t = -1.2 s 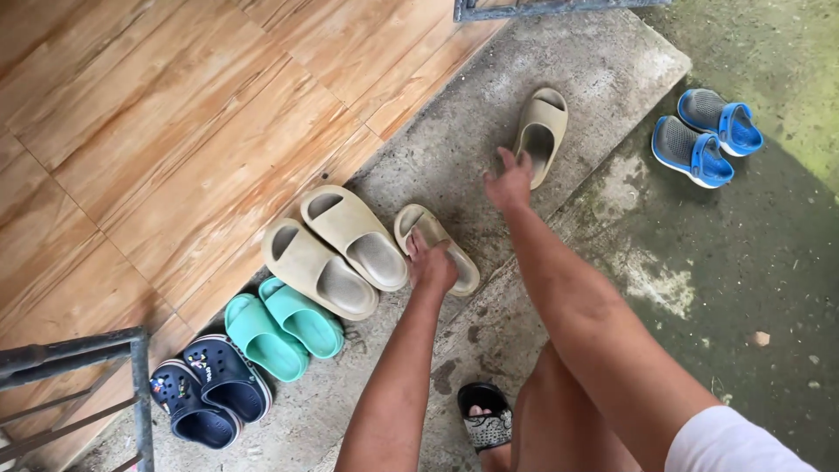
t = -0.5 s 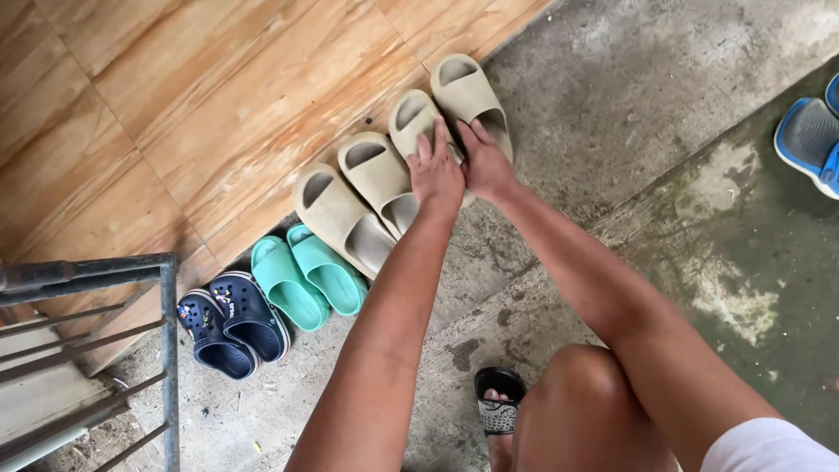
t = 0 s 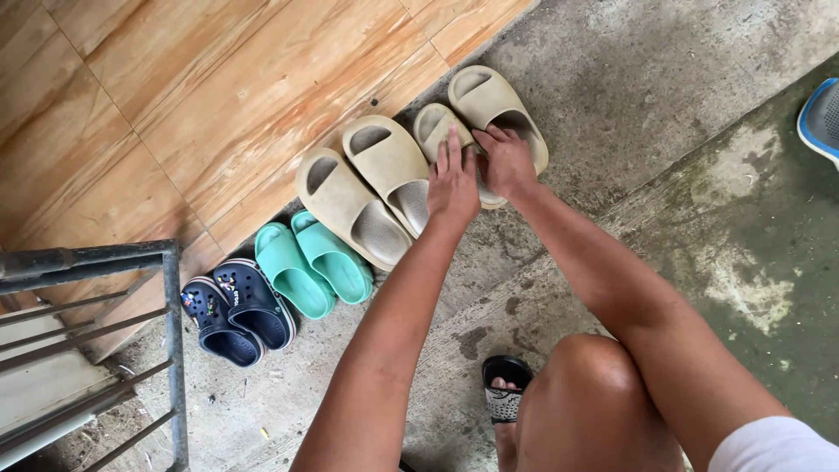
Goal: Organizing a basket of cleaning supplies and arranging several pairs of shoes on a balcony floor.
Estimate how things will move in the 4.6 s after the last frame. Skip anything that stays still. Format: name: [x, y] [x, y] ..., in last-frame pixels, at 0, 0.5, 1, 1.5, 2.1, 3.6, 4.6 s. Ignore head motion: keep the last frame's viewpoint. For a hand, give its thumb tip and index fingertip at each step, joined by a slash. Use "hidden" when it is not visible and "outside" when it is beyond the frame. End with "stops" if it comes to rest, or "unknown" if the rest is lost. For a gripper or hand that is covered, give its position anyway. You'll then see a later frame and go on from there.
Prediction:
pair of blue and gray clogs: [822, 122] [822, 122] [822, 122] [822, 122] [822, 122] outside [578, 58]
left hand: [468, 182]/[466, 148] [485, 228]/[470, 187] [566, 266]/[510, 162] unknown
right hand: [479, 158]/[476, 129] [483, 150]/[483, 119] [585, 259]/[656, 172] unknown

